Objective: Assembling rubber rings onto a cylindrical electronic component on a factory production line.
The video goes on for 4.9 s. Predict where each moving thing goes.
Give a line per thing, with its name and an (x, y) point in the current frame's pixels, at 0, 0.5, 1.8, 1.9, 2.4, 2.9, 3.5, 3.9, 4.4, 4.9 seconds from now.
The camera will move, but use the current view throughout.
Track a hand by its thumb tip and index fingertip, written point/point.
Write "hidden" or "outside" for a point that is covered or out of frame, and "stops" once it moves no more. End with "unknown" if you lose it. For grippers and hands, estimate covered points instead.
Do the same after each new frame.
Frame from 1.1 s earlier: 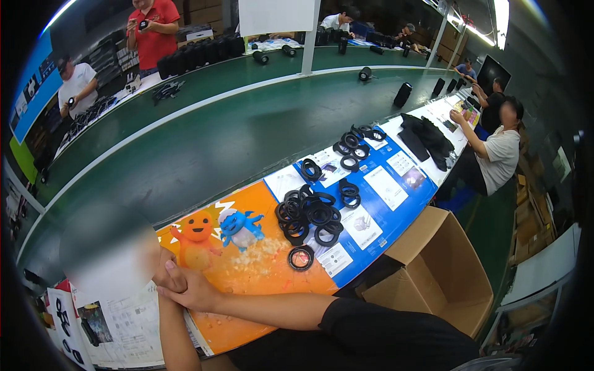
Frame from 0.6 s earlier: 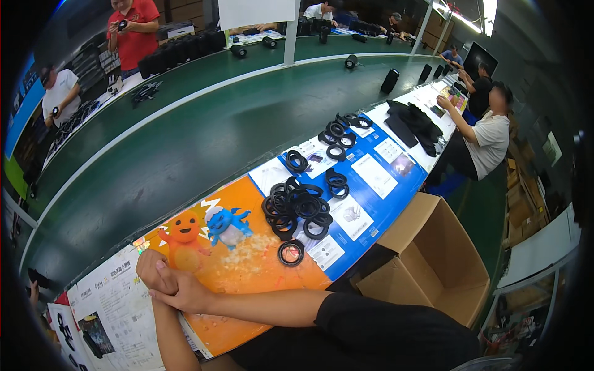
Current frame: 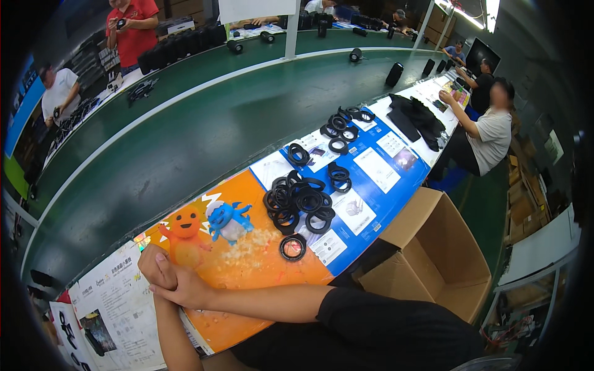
left hand: (159, 253)/(163, 261) (169, 250)/(170, 257) (170, 253)/(167, 258) (171, 253)/(168, 257) (171, 252)/(171, 256) (172, 254)/(170, 257) (165, 254)/(170, 258) (166, 251)/(168, 257) stops
right hand: (153, 287)/(160, 277) (159, 287)/(164, 283) (159, 285)/(165, 279) (159, 285)/(166, 279) (158, 284)/(166, 277) (158, 286)/(169, 281) (157, 289)/(169, 285) (157, 287)/(168, 283) (161, 286)/(170, 281) (158, 284)/(166, 276)

